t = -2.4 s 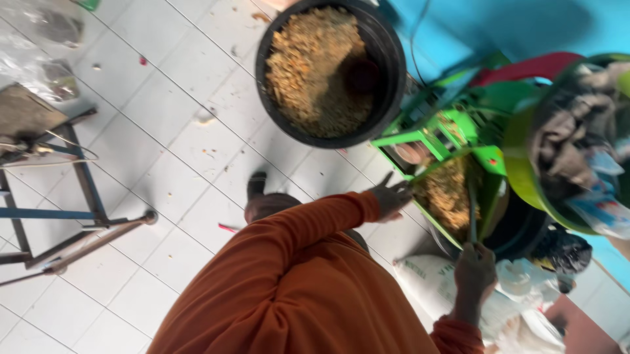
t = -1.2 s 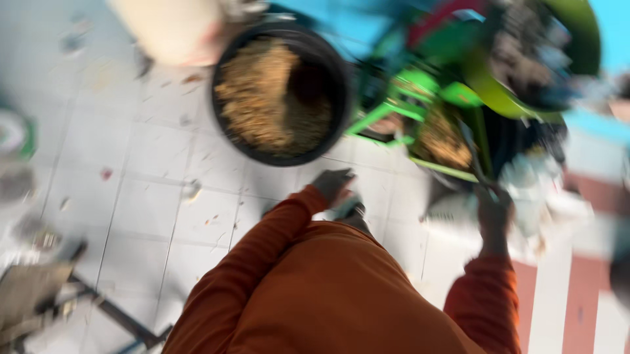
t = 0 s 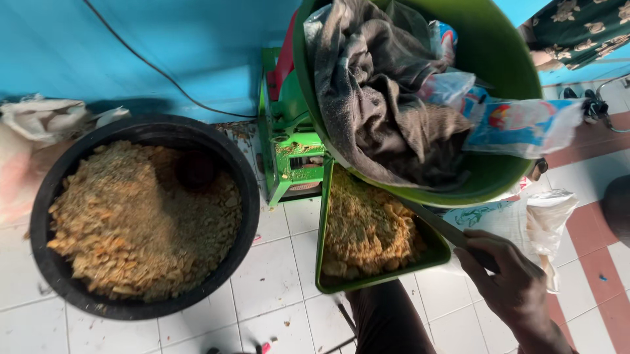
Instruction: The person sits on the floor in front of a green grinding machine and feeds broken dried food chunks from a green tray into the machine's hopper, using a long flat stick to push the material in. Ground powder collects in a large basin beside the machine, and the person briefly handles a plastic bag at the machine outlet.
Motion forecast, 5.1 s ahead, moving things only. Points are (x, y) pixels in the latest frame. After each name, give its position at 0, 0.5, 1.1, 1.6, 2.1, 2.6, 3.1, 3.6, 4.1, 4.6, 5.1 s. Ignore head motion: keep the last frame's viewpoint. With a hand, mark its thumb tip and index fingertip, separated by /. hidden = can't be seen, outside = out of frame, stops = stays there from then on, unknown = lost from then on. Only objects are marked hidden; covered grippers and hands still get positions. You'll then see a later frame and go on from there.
long flat wooden stick: (433, 222) (409, 229) (439, 271) (477, 282) (475, 289) (534, 348) (477, 305) (478, 301) (526, 297) (527, 288) (490, 273)
left hand: outside/(322, 351) (329, 344)/(326, 342) (333, 295)/(326, 285) (416, 284)/(406, 261) (409, 289)/(404, 273) (411, 291)/(403, 274) (411, 284)/(401, 265) (414, 286)/(405, 267) (426, 286)/(415, 263) stops
right hand: (459, 254)/(475, 241) (425, 268)/(444, 262) (453, 293)/(467, 295) (482, 299)/(495, 301) (476, 302)/(486, 302) outside (479, 317)/(488, 318) (486, 316)/(494, 314) (569, 322)/(577, 316) (554, 305)/(565, 302) (502, 296)/(513, 295)

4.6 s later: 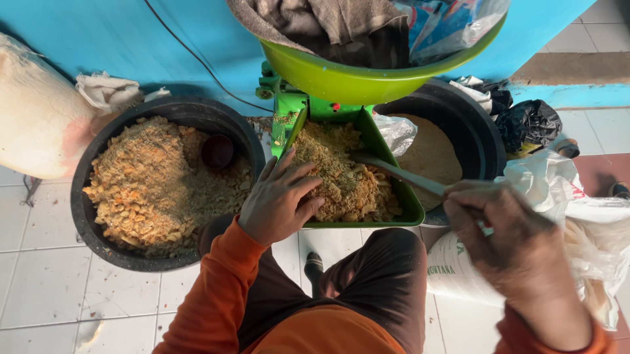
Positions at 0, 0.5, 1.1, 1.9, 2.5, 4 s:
long flat wooden stick: (406, 176) (374, 169) (403, 181) (358, 163) (396, 182) (375, 156)
left hand: (321, 202)/(318, 181) (321, 202)/(316, 183) (311, 202)/(309, 183) (312, 163)/(310, 154) (312, 154)/(325, 154) (346, 172)/(327, 160)
right hand: (444, 204)/(455, 195) (393, 206)/(400, 199) (459, 226)/(467, 215) (375, 204)/(378, 196) (430, 229)/(441, 223) (412, 183)/(416, 180)

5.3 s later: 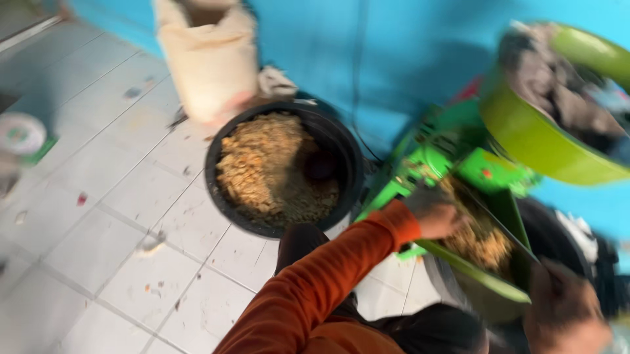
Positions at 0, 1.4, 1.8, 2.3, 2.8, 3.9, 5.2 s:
long flat wooden stick: (507, 234) (486, 239) (487, 242) (534, 268) (526, 261) (546, 264) (592, 287)
left hand: (470, 220)/(433, 223) (467, 224)/(451, 226) (447, 238)/(439, 229) (447, 243)/(441, 226) (449, 248)/(447, 230) (452, 249)/(455, 232) (461, 260)/(459, 241)
right hand: (527, 264)/(534, 265) (507, 272)/(516, 273) (495, 280)/(508, 281) (546, 307)/(562, 310) (521, 290)/(536, 290) (552, 307)/(567, 308) (615, 325)/outside

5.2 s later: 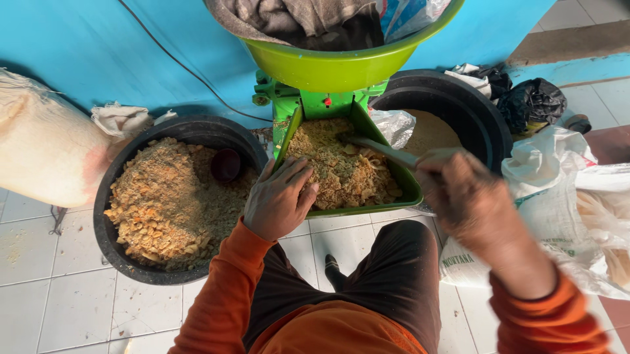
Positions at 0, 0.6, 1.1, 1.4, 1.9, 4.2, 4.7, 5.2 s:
long flat wooden stick: (390, 152) (381, 153) (351, 157) (346, 153) (414, 156) hidden hidden (396, 179)
left hand: (315, 188)/(309, 170) (318, 188)/(311, 170) (316, 171)/(307, 163) (322, 162)/(304, 167) (340, 173)/(332, 161) (382, 155)/(386, 142) (385, 160)/(384, 163) (340, 146)/(348, 143)
right hand: (422, 175)/(428, 168) (408, 181)/(414, 175) (373, 191)/(377, 187) (360, 191)/(363, 182) (480, 191)/(491, 184) unknown

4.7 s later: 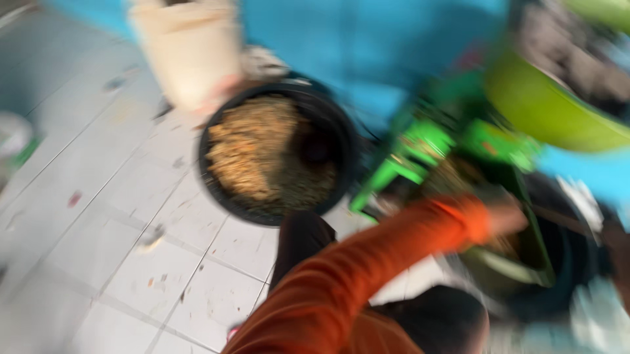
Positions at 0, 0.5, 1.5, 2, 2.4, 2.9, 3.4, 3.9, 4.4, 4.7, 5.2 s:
long flat wooden stick: hidden (610, 244) (618, 253) (599, 240) (551, 214) outside (557, 217) (591, 229) (595, 238) (597, 243) (600, 232)
left hand: (519, 224)/(515, 226) (481, 189)/(490, 190) (473, 167)/(480, 170) (475, 170)/(499, 170) (447, 219)/(449, 212) (433, 214)/(433, 213) (458, 203)/(457, 204) (464, 169)/(471, 178) (484, 170)/(485, 174) (485, 174)/(482, 175) (493, 230)/(490, 208)

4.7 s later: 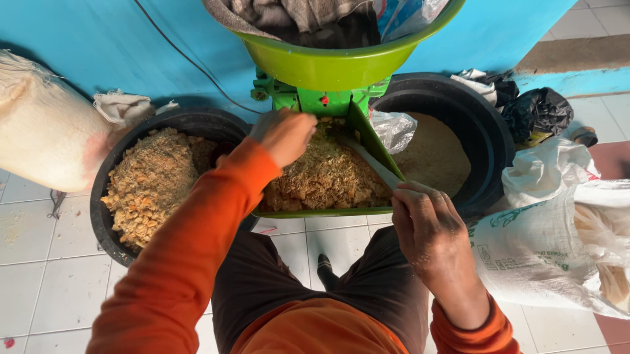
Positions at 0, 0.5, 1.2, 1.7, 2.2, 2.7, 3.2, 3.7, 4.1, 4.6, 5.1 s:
long flat wooden stick: (374, 164) (374, 152) (343, 164) (369, 170) (356, 165) (351, 159) (354, 156) (388, 179) (404, 188) (371, 177) (465, 183)
left hand: (306, 131)/(306, 133) (318, 187)/(312, 165) (278, 148)/(289, 140) (291, 158)/(293, 155) (313, 189)/(307, 163) (314, 194)/(304, 168) (311, 189)/(304, 170) (306, 196)/(306, 179) (308, 189)/(313, 192) (303, 184)/(311, 175) (372, 208)/(372, 165)
right hand: (393, 198)/(397, 189) (420, 196)/(428, 189) (371, 198)/(375, 195) (401, 205)/(408, 199) (385, 194)/(388, 189) (371, 194)/(372, 188) (371, 184)/(374, 178) (446, 210)/(456, 209) (470, 215)/(478, 219) (442, 233)/(446, 231) (533, 263)/(535, 263)

